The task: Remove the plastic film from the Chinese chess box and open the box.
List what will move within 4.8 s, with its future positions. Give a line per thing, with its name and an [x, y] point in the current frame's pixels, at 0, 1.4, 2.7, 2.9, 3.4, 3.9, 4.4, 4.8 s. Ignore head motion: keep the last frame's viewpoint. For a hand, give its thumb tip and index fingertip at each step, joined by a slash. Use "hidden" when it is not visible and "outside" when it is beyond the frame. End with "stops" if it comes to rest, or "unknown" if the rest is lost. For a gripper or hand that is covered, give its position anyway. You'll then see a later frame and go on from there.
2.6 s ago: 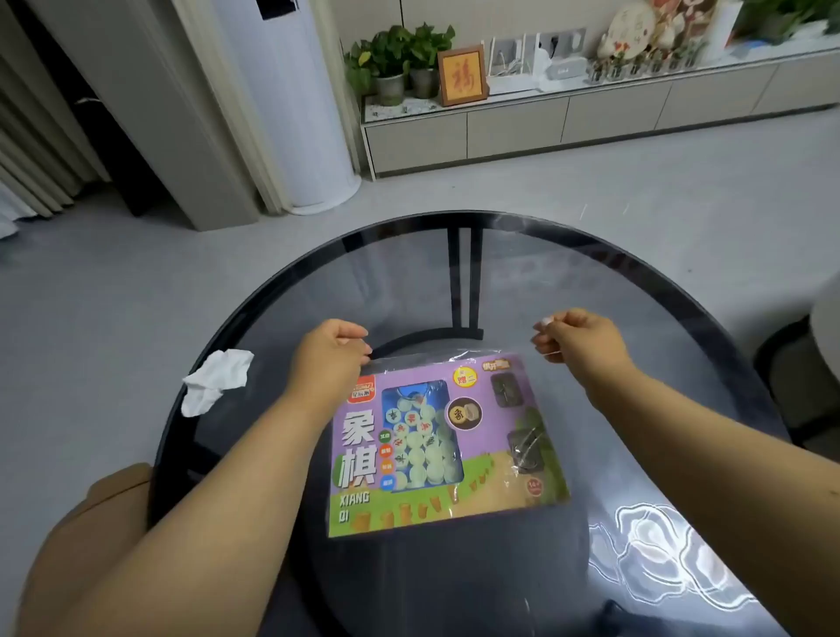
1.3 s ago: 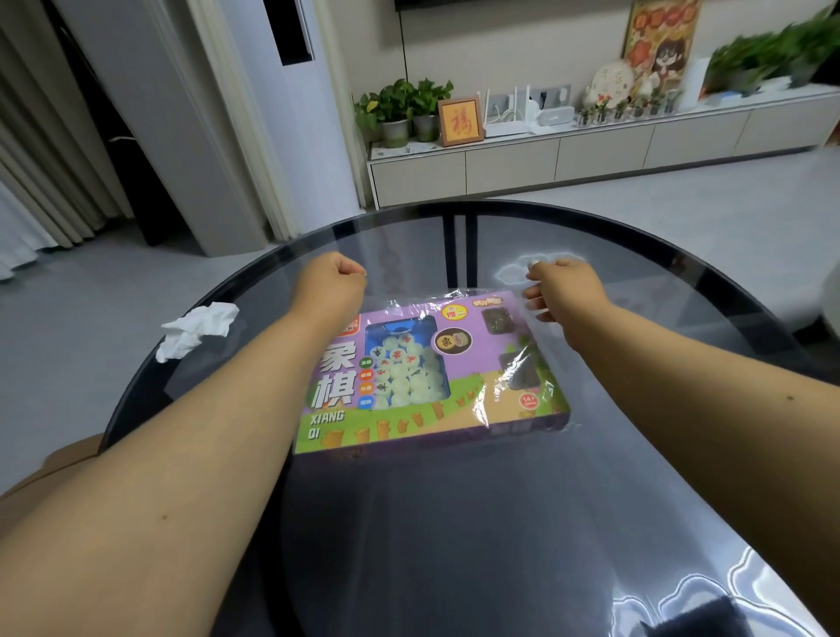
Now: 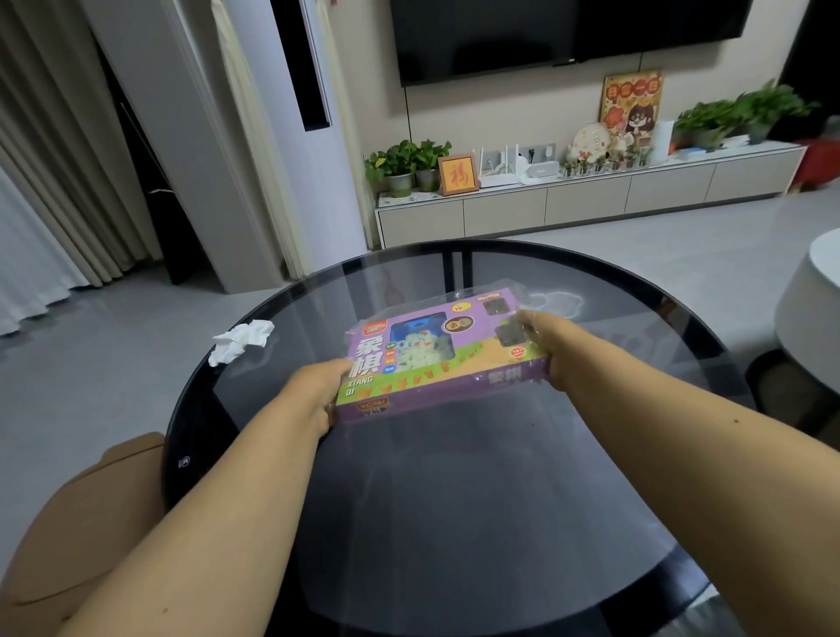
purple Chinese chess cardboard box: [441, 352] [475, 350] [455, 345] [455, 345] [455, 345] [460, 360] [443, 356] [425, 359]
clear plastic film: [441, 347] [312, 373] [249, 307] [258, 312] [267, 324] stops
blue chess piece case with clear lid: [420, 341] [452, 339] [444, 332] [444, 332] [444, 332] [440, 352] [420, 345] [401, 351]
metal wire puzzle with loops: [496, 306] [530, 312] [520, 332] [520, 332] [520, 332] [512, 328] [502, 323] [487, 324]
metal ring puzzle: [512, 335] [542, 347] hidden hidden hidden hidden [514, 365] [499, 366]
left hand: [358, 365]/[364, 372] [233, 352]/[241, 340] [196, 324]/[195, 282] [207, 333]/[201, 302] [233, 315]/[216, 300] [358, 357]/[351, 377] [345, 353]/[345, 365] [322, 363]/[335, 376]
right hand: [511, 320]/[504, 330] [541, 333]/[546, 341] [319, 293]/[325, 261] [317, 316]/[343, 283] [354, 318]/[368, 297] [520, 321]/[540, 319] [510, 341]/[513, 350] [494, 345]/[514, 351]

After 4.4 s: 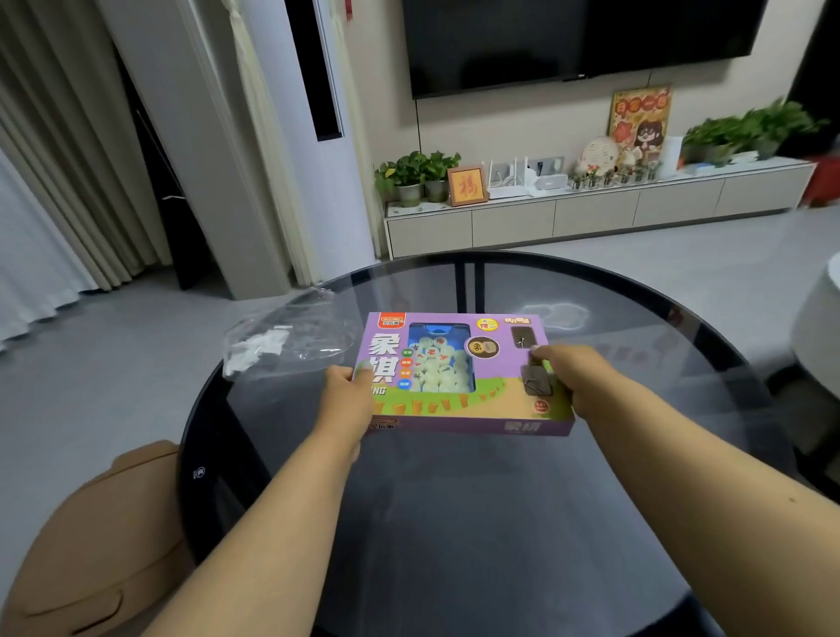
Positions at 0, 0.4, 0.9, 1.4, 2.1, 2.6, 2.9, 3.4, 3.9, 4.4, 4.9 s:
purple Chinese chess cardboard box: [465, 370] [448, 374] [441, 365] [439, 336] [455, 325] [455, 342] [453, 347] [447, 348] [445, 344] [455, 312] [459, 300]
clear plastic tray: hidden hidden hidden [566, 395] [526, 376] [484, 403] [477, 410] [475, 427] [469, 428] [476, 414] [477, 405]
blue chess piece case with clear lid: [438, 359] [420, 365] [413, 358] [415, 318] [437, 310] [447, 323] [445, 326] [448, 371] [455, 399] [465, 388] [468, 376]
metal wire puzzle with loops: [524, 338] [509, 339] [504, 330] hidden hidden hidden hidden [496, 416] [495, 424] [504, 437] [505, 432]
metal ring puzzle: [535, 381] [521, 383] [512, 373] hidden hidden hidden hidden [433, 425] [431, 428] [439, 435] [442, 427]
left hand: [363, 365]/[362, 377] [340, 375]/[352, 389] [332, 367]/[341, 379] [371, 337]/[371, 334] [477, 358]/[467, 347] [414, 371]/[428, 371] [436, 406]/[429, 384] [430, 434]/[427, 396] [430, 435]/[426, 398] [436, 441]/[438, 398] [436, 436]/[437, 398]
right hand: [531, 357]/[535, 366] [516, 360]/[536, 367] [516, 340]/[523, 355] [551, 318]/[547, 333] [551, 316]/[549, 336] [523, 351]/[522, 363] [514, 362]/[516, 371] [508, 355]/[515, 366] [453, 386]/[460, 362] [463, 343]/[477, 338] [469, 326]/[473, 329]

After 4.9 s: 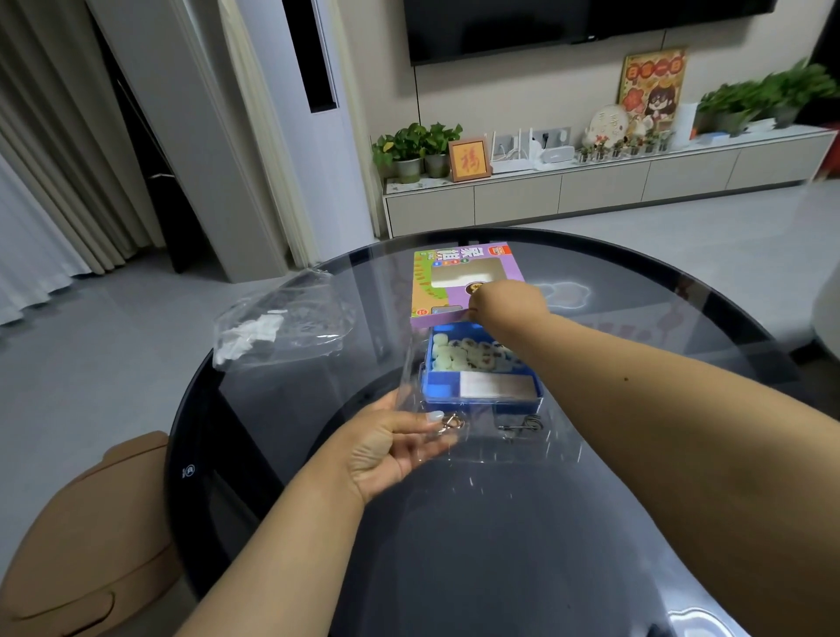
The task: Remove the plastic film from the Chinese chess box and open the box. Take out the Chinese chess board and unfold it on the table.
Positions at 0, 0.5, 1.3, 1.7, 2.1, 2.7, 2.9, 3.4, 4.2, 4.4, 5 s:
purple Chinese chess cardboard box: [466, 280] [522, 269] [544, 251] stops
clear plastic tray: [488, 397] [484, 397] [490, 366] [491, 381] [481, 377] stops
blue chess piece case with clear lid: [479, 365] [477, 364] [474, 341] [472, 344] [465, 348] stops
metal wire puzzle with loops: [520, 426] [508, 432] [517, 401] [514, 402] [540, 375] [575, 338] [577, 321] [571, 300] hidden hidden [594, 299]
metal ring puzzle: [451, 423] [434, 425] [454, 406] [450, 407] [449, 419] [449, 419] [449, 419] [449, 419] [449, 419] [449, 419] [438, 419]
folded white chess board sheet: [497, 385] [490, 391] [492, 368] [492, 369] [484, 374] stops
left hand: [445, 431]/[444, 388] [427, 431]/[431, 384] [438, 393]/[394, 360] [409, 374]/[385, 361] [408, 383]/[386, 370] [396, 384]/[381, 377] [397, 384]/[382, 377] [399, 383]/[386, 375] [391, 384]/[378, 374] stops
right hand: [477, 309]/[480, 311] [532, 316]/[530, 310] [530, 269]/[536, 259] [478, 308]/[499, 344] [488, 413]/[501, 402] [561, 327]/[561, 329] [581, 325]/[583, 310] [552, 324]/[552, 305] [529, 304]/[539, 278] [535, 296]/[545, 271] [432, 433]/[430, 423]

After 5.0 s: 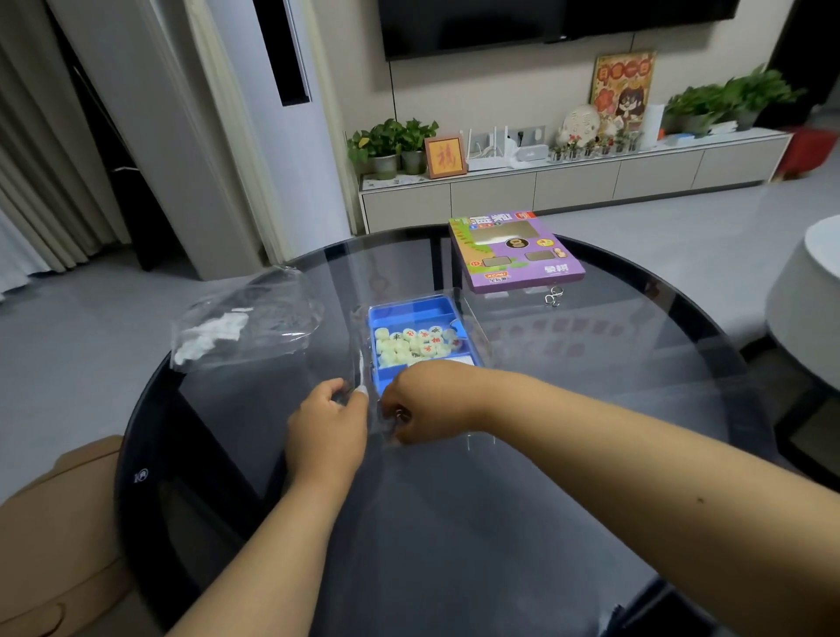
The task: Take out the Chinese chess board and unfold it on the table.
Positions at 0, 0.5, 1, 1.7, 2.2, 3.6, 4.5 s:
blue chess piece case with clear lid: [421, 338] [421, 338] [421, 338] [421, 338] [426, 345] [374, 321] [341, 341]
metal ring puzzle: [399, 415] [518, 301] [522, 298] [528, 294] stops
folded white chess board sheet: [444, 361] [444, 361] [444, 361] [444, 361] [445, 371] [401, 348] [358, 358]
left hand: [355, 383]/[341, 375] [355, 383]/[344, 377] [356, 382]/[344, 376] [355, 382]/[345, 375] [360, 381]/[351, 375] [347, 332]/[357, 332] [299, 353]/[319, 347]
right hand: [392, 429]/[392, 420] [519, 301]/[518, 306] [511, 328]/[508, 306] [523, 323]/[523, 299] [443, 317]/[471, 327] [433, 276]/[428, 305] [428, 329]/[435, 322]

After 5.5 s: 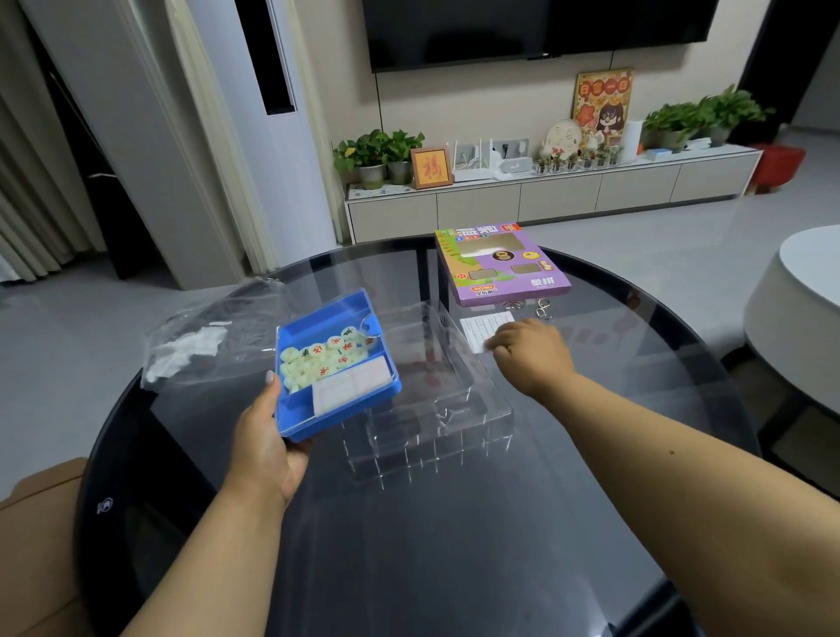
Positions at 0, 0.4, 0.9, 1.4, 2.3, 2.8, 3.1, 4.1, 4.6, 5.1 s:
clear plastic tray: [428, 394] [428, 394] [412, 398] [377, 308] [390, 277] stops
blue chess piece case with clear lid: [335, 364] [338, 363] [328, 362] [322, 361] [331, 358] [334, 362] [334, 370] [368, 390] [384, 399] [385, 409]
small white paper slip: [486, 330] [486, 318] [495, 316] stops
folded white chess board sheet: [352, 385] [352, 385] [346, 384] [344, 383] [355, 386] [363, 388] [370, 394] [403, 415] [417, 415] [401, 398]
left hand: [277, 370]/[305, 363] [279, 372]/[306, 364] [273, 372]/[299, 364] [271, 373]/[299, 363] [285, 372]/[308, 364] [289, 371]/[312, 364] [297, 373]/[322, 368] [335, 376]/[363, 378] [411, 441]/[359, 365] [313, 386]/[325, 371]
right hand: [503, 341]/[485, 344] [496, 335]/[484, 321] [429, 442]/[414, 379] [418, 363]/[401, 337] [413, 324]/[400, 293] [397, 299]/[395, 284] [376, 332]/[394, 330] [445, 354]/[444, 361] [455, 352]/[449, 373] [465, 355]/[453, 376]

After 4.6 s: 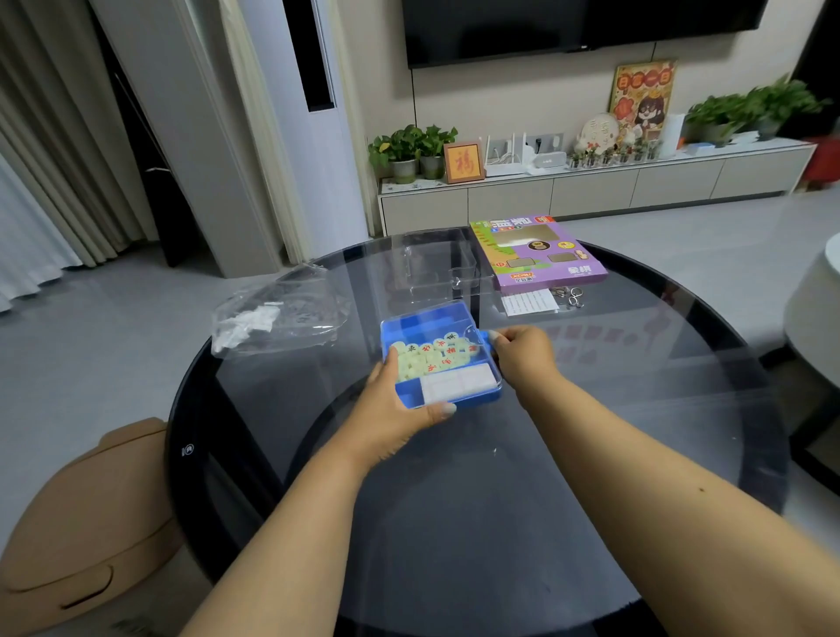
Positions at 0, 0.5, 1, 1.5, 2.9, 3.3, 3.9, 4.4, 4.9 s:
blue chess piece case with clear lid: [438, 357] [440, 365] [401, 339] [331, 311] [295, 407] [295, 407] [295, 407] [295, 407] hidden
folded white chess board sheet: [458, 384] [444, 368] [427, 318] [405, 306] [454, 349] [479, 378] [498, 394] [507, 405] [483, 384]
left hand: [452, 407]/[404, 340] [366, 355]/[374, 344] [316, 343]/[333, 337] [254, 326]/[274, 324] [403, 313]/[405, 328] [440, 320]/[442, 315] [502, 412]/[492, 390] [447, 331]/[414, 348] [398, 298]/[391, 317]
right hand: [491, 332]/[486, 351] [501, 335]/[488, 354] [452, 318]/[458, 336] [425, 310]/[418, 325] [480, 328]/[468, 321] [482, 334]/[496, 355] [491, 331]/[515, 364] [530, 332]/[543, 334] [516, 312]/[471, 369]

